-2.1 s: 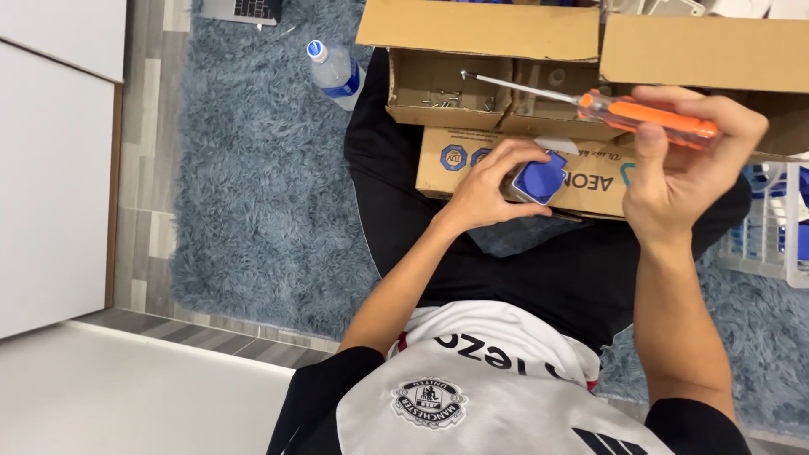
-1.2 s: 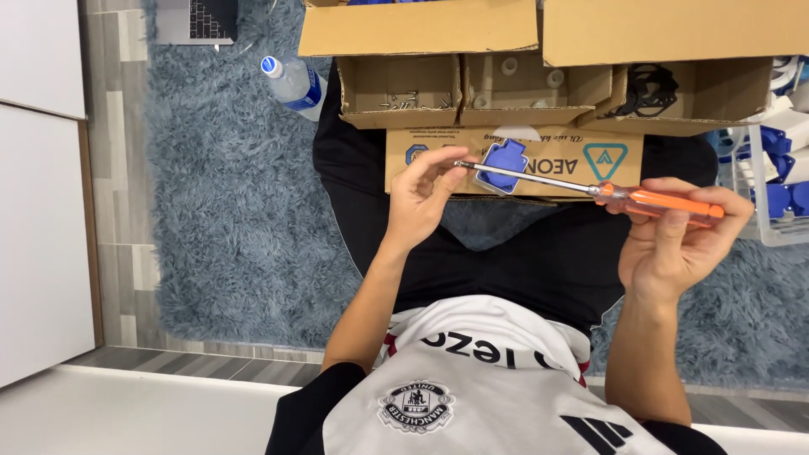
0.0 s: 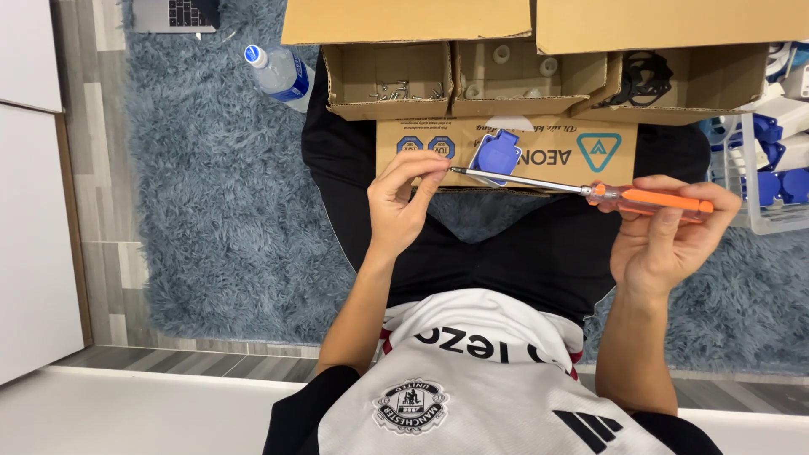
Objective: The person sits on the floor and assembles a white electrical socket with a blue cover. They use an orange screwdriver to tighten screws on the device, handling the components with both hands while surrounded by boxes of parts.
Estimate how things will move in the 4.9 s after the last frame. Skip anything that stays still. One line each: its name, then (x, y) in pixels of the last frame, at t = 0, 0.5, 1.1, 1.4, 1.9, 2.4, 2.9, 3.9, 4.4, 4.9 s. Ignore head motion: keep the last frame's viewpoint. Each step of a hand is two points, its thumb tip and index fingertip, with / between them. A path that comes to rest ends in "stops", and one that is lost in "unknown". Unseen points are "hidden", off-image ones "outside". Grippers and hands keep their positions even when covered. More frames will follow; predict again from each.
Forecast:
orange-handled screwdriver: (602, 193) (601, 196) (665, 178) (680, 144) (642, 123) (608, 140) (607, 136) (599, 149) (608, 159) (601, 140)
small metal screw: (449, 168) (451, 178) (536, 208) (553, 174) (542, 163) hidden hidden hidden hidden hidden
left hand: (442, 173)/(446, 168) (446, 181)/(452, 178) (491, 183)/(521, 152) (492, 182)/(520, 148) (512, 197)/(511, 133) (512, 200)/(511, 134) (511, 202)/(510, 134) (508, 210)/(510, 134) stops
right hand: (675, 203)/(689, 195) (663, 209)/(691, 193) (702, 176)/(789, 118) (700, 147)/outside (655, 126)/(740, 52) (620, 150)/(663, 78) (560, 155)/(627, 74) (572, 159)/(594, 89) (606, 171)/(602, 87) (569, 142)/(601, 68)

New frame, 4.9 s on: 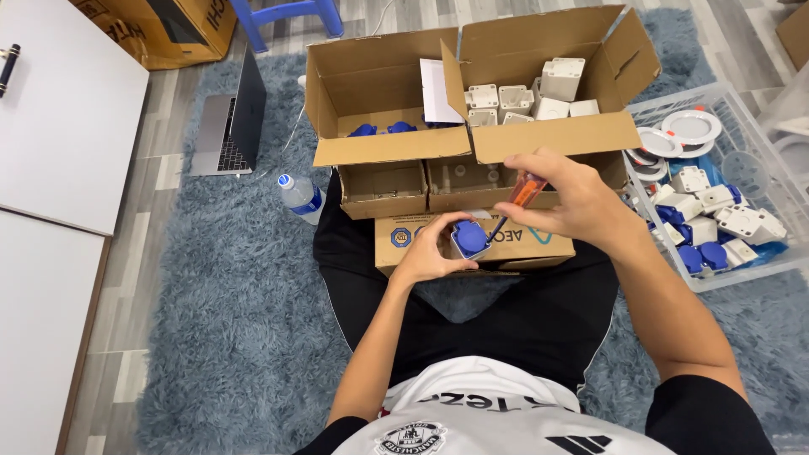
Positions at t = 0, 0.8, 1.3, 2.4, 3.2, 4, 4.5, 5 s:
orange-handled screwdriver: (518, 201) (512, 206) (514, 204) (514, 205) (508, 207) (508, 210) stops
right hand: (502, 207)/(504, 161) (519, 215)/(497, 170) (499, 211)/(506, 168) (498, 213)/(505, 169) (512, 219)/(500, 171) (508, 221)/(500, 177) (492, 220)/(493, 181) (514, 224)/(494, 187)

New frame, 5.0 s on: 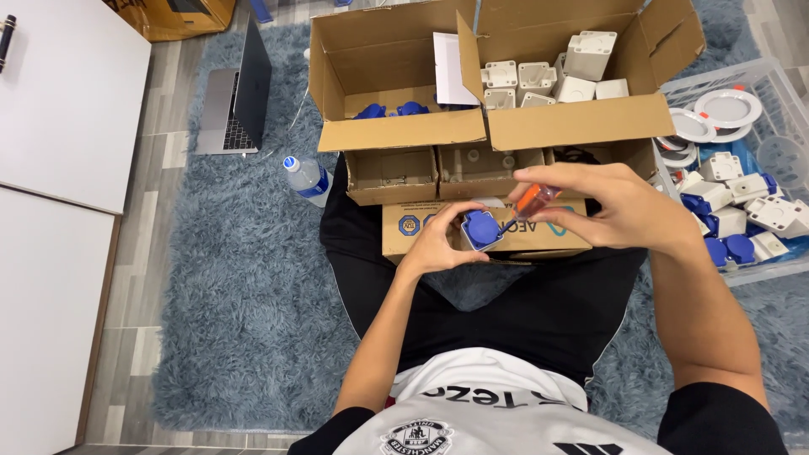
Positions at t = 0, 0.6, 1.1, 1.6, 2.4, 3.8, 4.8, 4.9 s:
orange-handled screwdriver: (525, 207) (530, 205) (524, 203) (523, 195) (447, 159) (561, 202) (564, 220) (565, 219)
small metal screw: hidden hidden hidden hidden hidden (443, 189) (439, 209) (439, 208)
left hand: (489, 264)/(483, 206) (490, 259)/(485, 207) (489, 259)/(484, 207) (490, 261)/(475, 206) (489, 259)/(472, 204) (441, 214)/(434, 193) (436, 214)/(435, 206) (434, 214)/(435, 205)
right hand: (533, 218)/(512, 178) (511, 224)/(515, 174) (534, 216)/(518, 170) (516, 197)/(530, 149) (458, 164)/(475, 148) (614, 210)/(634, 207) (621, 221)/(637, 217) (622, 221)/(639, 218)

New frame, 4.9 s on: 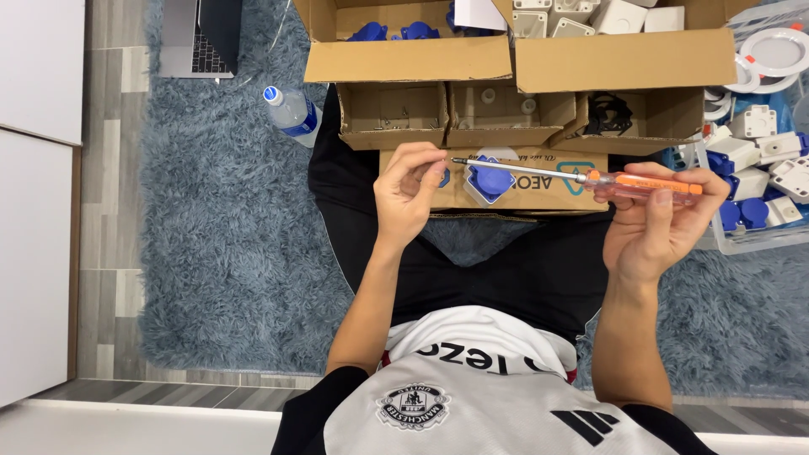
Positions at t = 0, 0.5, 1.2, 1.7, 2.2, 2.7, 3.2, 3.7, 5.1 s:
orange-handled screwdriver: (593, 178) (592, 179) (594, 179) (641, 186) (636, 173) (614, 163) (588, 153) (596, 156) (593, 160)
small metal screw: (449, 159) (446, 162) (453, 172) (503, 213) (524, 197) (526, 188) hidden hidden hidden
left hand: (443, 166)/(445, 156) (445, 170)/(441, 163) (454, 178)/(448, 174) (485, 208)/(503, 182) (493, 207)/(505, 181) (506, 216)/(496, 175) (512, 224)/(504, 168) stops
right hand: (662, 186)/(681, 183) (661, 186)/(679, 182) (660, 181)/(673, 174) (717, 175)/(772, 140) (704, 168)/(759, 128) (658, 162)/(702, 120) (587, 168)/(638, 103) (553, 167)/(639, 98) (562, 164)/(626, 109)

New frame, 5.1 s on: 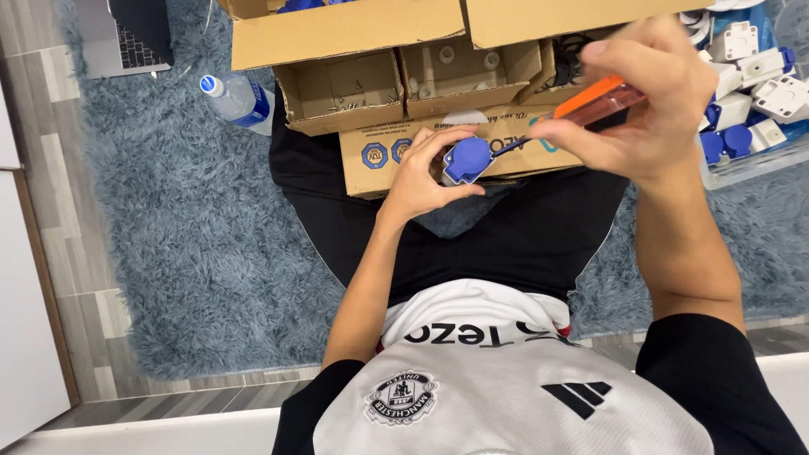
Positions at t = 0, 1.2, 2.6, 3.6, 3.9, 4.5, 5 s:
orange-handled screwdriver: (562, 116) (551, 120) (552, 124) (548, 129) (547, 133) (551, 133) (544, 139)
right hand: (530, 124)/(594, 53) (557, 127)/(579, 52) (582, 131)/(575, 75) (525, 138)/(564, 79) (575, 134)/(567, 66) (508, 156)/(568, 86) (573, 141)/(559, 95)

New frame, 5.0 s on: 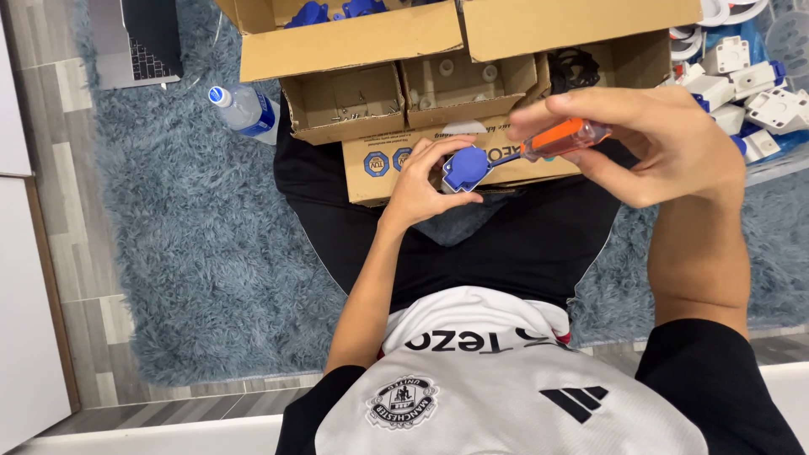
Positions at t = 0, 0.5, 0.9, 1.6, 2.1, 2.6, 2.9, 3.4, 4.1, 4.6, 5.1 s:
orange-handled screwdriver: (538, 145) (538, 139) (544, 138) (537, 133) (538, 130) (539, 133) (540, 132) (579, 110) (412, 89) (409, 91) (462, 92)
left hand: (484, 201)/(472, 145) (485, 200)/(472, 145) (486, 197)/(472, 146) (485, 198)/(470, 147) (485, 198)/(470, 147) (485, 199)/(470, 148) (484, 198)/(469, 148) (480, 198)/(465, 146) (485, 197)/(467, 142) (486, 193)/(467, 135) (479, 197)/(455, 131)
right hand: (566, 147)/(551, 103) (516, 147)/(550, 92) (504, 163)/(556, 88) (529, 142)/(550, 75) (548, 136)/(528, 75) (521, 132)/(554, 74) (531, 126)/(564, 68) (614, 84)/(635, 59) (425, 98)/(453, 75) (421, 98)/(442, 77) (502, 97)/(534, 85)

